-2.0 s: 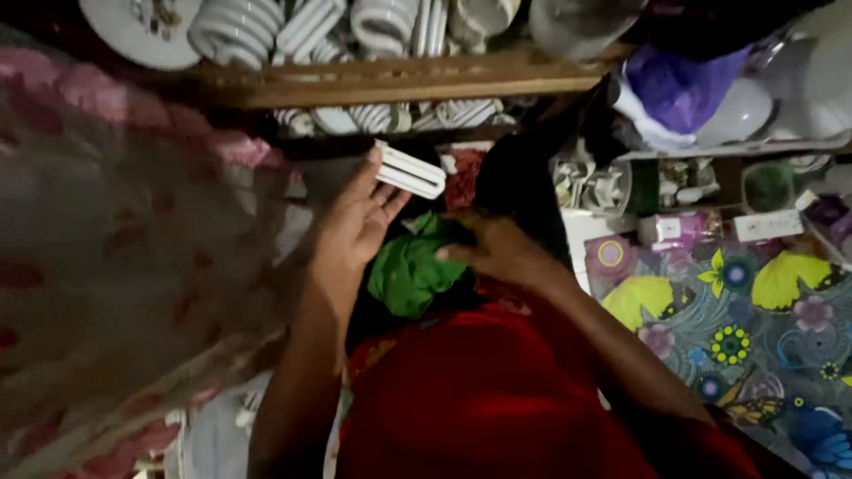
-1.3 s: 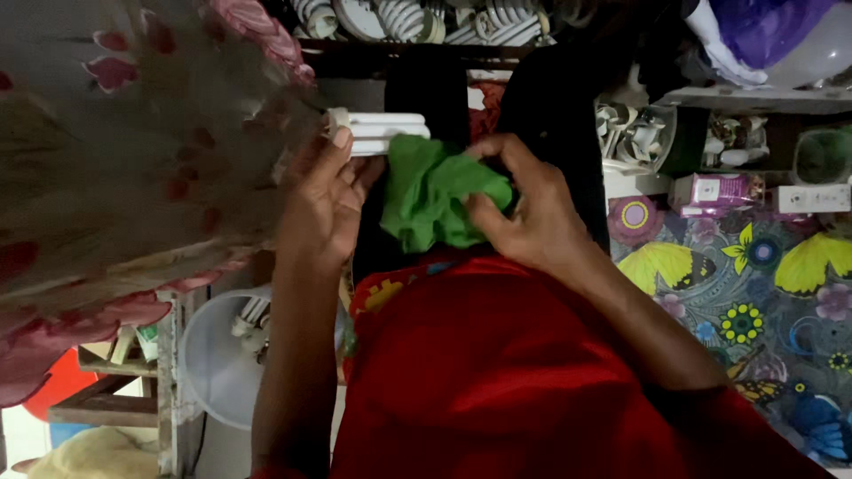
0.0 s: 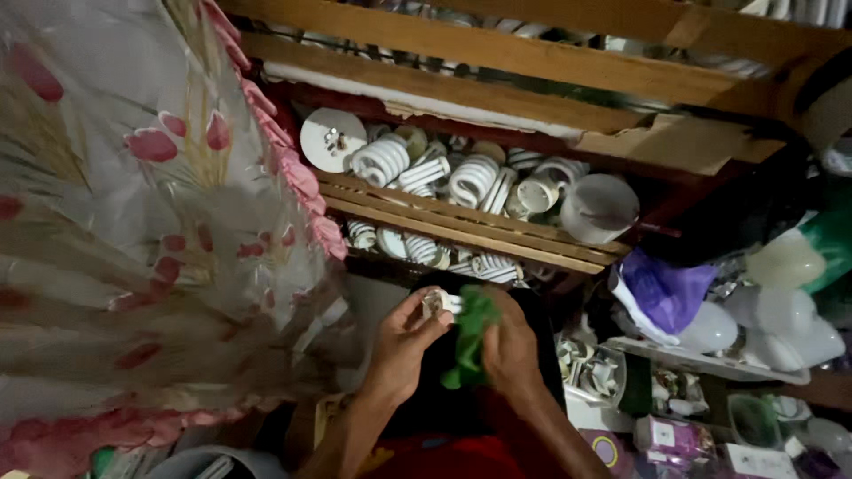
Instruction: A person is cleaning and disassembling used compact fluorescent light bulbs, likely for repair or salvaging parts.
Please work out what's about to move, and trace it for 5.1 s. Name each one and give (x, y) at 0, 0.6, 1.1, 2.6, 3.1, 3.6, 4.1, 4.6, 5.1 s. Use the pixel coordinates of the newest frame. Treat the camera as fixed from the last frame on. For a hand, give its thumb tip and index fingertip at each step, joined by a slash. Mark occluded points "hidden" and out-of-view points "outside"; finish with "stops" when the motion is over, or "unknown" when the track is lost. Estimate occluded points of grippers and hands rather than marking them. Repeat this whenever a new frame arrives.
white U-tube fluorescent bulb: (445, 305) (442, 307) (438, 312) (442, 326) (430, 332) (418, 299) (430, 296) stops
green cloth: (470, 333) (462, 327) (460, 326) (474, 332) (459, 337) (441, 327) (451, 368) (457, 322) (460, 365)
left hand: (446, 310)/(442, 288) (452, 321)/(447, 290) (449, 323)/(443, 291) (442, 344)/(432, 313) (429, 346)/(419, 317) (418, 296)/(413, 281) (407, 264)/(408, 246) (428, 275)/(428, 264) (423, 267)/(427, 268)
right hand: (493, 312)/(479, 288) (478, 314)/(462, 294) (472, 313)/(463, 297) (471, 321)/(466, 304) (456, 316)/(454, 314) (441, 320)/(450, 291) (458, 348)/(456, 337) (463, 302)/(459, 288) (458, 339)/(463, 321)

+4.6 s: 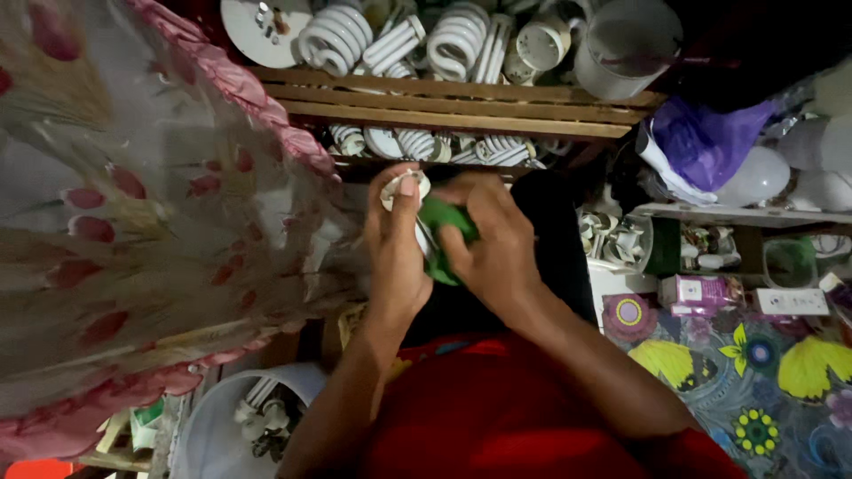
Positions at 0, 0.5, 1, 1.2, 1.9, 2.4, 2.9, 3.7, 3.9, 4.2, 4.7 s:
white U-tube fluorescent bulb: (414, 210) (418, 211) (435, 211) (427, 207) (426, 199) (433, 208) (432, 212) (423, 202) (414, 196) (435, 200) (430, 200)
green cloth: (445, 236) (460, 278) (461, 227) (457, 223) (458, 246) (468, 282) (477, 279) (453, 238) (460, 277) (464, 225) (457, 245)
left hand: (405, 181)/(405, 167) (398, 172)/(405, 172) (414, 179)/(444, 176) (435, 177)/(429, 171) (416, 185)/(420, 176) (414, 176)/(417, 168) (400, 176)/(413, 166) (409, 170)/(421, 166) (388, 154)/(398, 152) (427, 177)/(440, 166) (420, 168)/(432, 161)
right hand: (450, 208)/(442, 194) (454, 249)/(457, 228) (463, 204)/(460, 182) (459, 203)/(454, 188) (440, 216)/(448, 192) (460, 247)/(449, 232) (472, 244)/(471, 228) (450, 213)/(444, 200) (457, 253)/(450, 242) (470, 193)/(467, 183) (464, 220)/(463, 206)

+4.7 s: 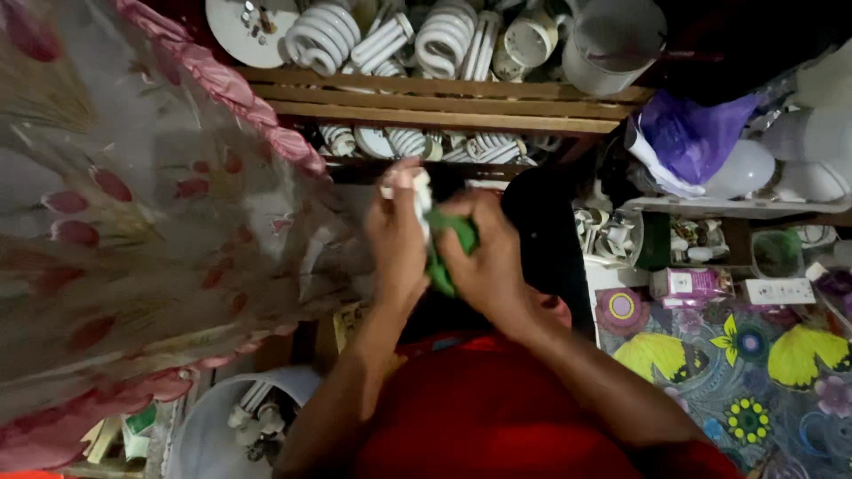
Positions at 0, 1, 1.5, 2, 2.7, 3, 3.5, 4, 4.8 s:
white U-tube fluorescent bulb: (419, 204) (412, 193) (397, 179) (407, 187) (430, 214) (426, 213) (415, 212) (409, 214) (426, 189)
green cloth: (447, 247) (441, 234) (434, 228) (455, 263) (459, 227) (455, 263) (466, 276) (457, 284) (442, 225)
left hand: (409, 172)/(421, 165) (378, 148)/(404, 138) (357, 151)/(406, 163) (366, 141)/(410, 165) (421, 181)/(425, 183) (405, 178)/(428, 189) (386, 177)/(409, 173) (388, 175)/(403, 179) (411, 178)/(429, 173)
right hand: (454, 223)/(452, 209) (453, 211)/(438, 177) (439, 227)/(435, 187) (456, 217)/(454, 201) (451, 196)/(450, 176) (450, 235)/(447, 220) (452, 254)/(457, 238) (453, 257)/(452, 238) (456, 224)/(447, 194)

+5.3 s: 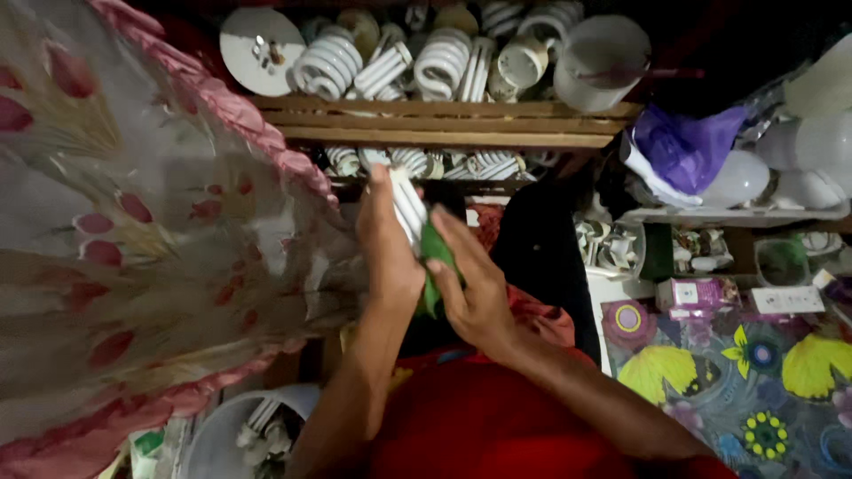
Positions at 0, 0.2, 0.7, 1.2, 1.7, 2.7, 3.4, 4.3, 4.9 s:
white U-tube fluorescent bulb: (409, 210) (413, 219) (408, 207) (419, 218) (424, 222) (446, 242) (459, 245) (463, 245) (466, 253)
green cloth: (435, 262) (444, 259) (425, 250) (460, 279) (455, 247) (496, 311) stops
red cloth: (541, 315) (541, 315) (541, 315) (541, 315) (541, 315) (541, 315) (550, 288) (531, 275) (560, 279)
left hand: (375, 170)/(409, 180) (392, 186)/(408, 186) (381, 166)/(420, 184) (381, 179)/(420, 184) (393, 180)/(423, 181) (421, 211)/(447, 223) (442, 214)/(463, 224) (446, 213)/(484, 224) (455, 210)/(491, 226)
right hand: (441, 249)/(437, 209) (441, 236)/(436, 208) (431, 263)/(416, 260) (456, 243)/(458, 225) (454, 233)/(454, 213) (542, 312)/(531, 300) (543, 300)/(541, 266) (535, 291)/(536, 262) (571, 299)/(555, 277)

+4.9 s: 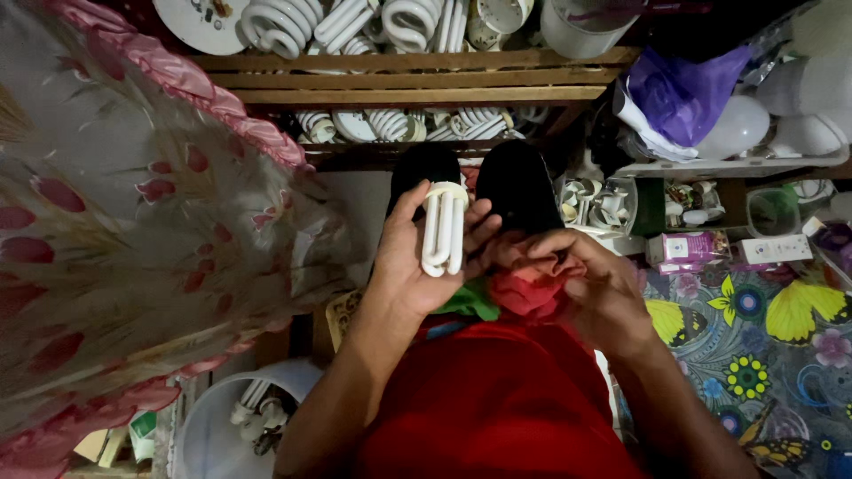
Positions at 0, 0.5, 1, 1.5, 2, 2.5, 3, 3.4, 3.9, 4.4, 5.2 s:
white U-tube fluorescent bulb: (443, 229) (446, 230) (452, 224) (441, 220) (433, 214) (427, 206) (431, 205) (435, 210) (435, 216) stops
red cloth: (530, 279) (508, 280) (494, 289) (497, 277) (482, 273) (465, 266) (476, 261) (488, 261) (486, 264) (482, 259) (489, 264)
left hand: (429, 183)/(469, 198) (433, 181)/(475, 198) (430, 179)/(469, 190) (396, 183)/(453, 188) (388, 179)/(446, 184) (376, 174)/(435, 178) (385, 178)/(443, 184) (385, 184)/(428, 190) (392, 185)/(420, 189) (381, 187)/(410, 189) (380, 196)/(407, 183)
right hand: (555, 277)/(538, 252) (517, 270)/(518, 237) (488, 277)/(496, 265) (482, 254)/(485, 246) (479, 254)/(484, 236) (456, 264)/(469, 232) (455, 262)/(469, 237) (474, 247)/(474, 234) (478, 247)/(470, 234) (464, 253)/(468, 225) (475, 247)/(482, 220)

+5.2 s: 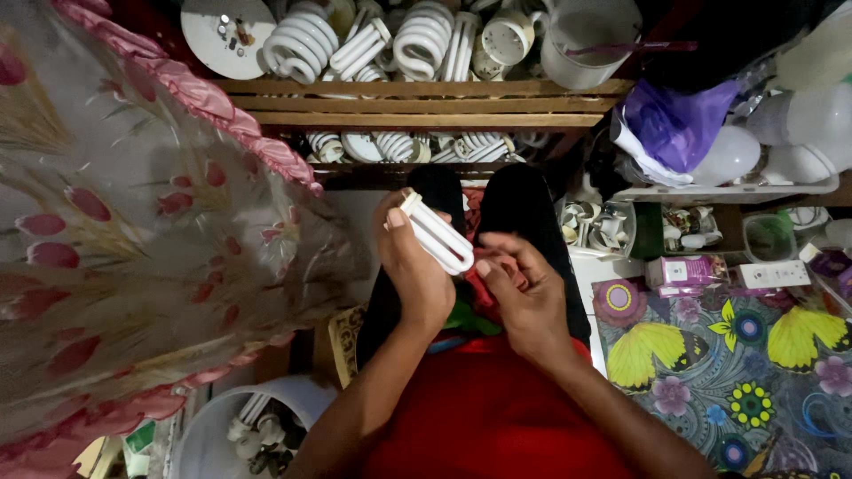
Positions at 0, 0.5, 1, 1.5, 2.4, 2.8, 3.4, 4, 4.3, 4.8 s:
white U-tube fluorescent bulb: (435, 233) (451, 244) (458, 253) (468, 261) (455, 262) (441, 247) (430, 234) (439, 238) (434, 235) (432, 235)
red cloth: (493, 278) (508, 285) (506, 279) (502, 272) (491, 251) (486, 281) (495, 299) (503, 295) (493, 290) (486, 290)
left hand: (390, 212)/(415, 201) (422, 221)/(435, 196) (437, 223)/(448, 202) (455, 228)/(461, 212) (442, 225)/(455, 216) (425, 207)/(447, 201) (397, 190)/(445, 189) (408, 209)/(426, 188) (404, 201)/(411, 192) (406, 188)/(412, 200)
right hand: (479, 263)/(485, 237) (483, 272)/(481, 259) (484, 268)/(481, 254) (485, 251)/(479, 237) (470, 240)/(472, 220) (470, 270)/(461, 253) (486, 301)/(478, 287) (481, 299)/(481, 275) (481, 291)/(485, 272) (466, 284)/(481, 292)

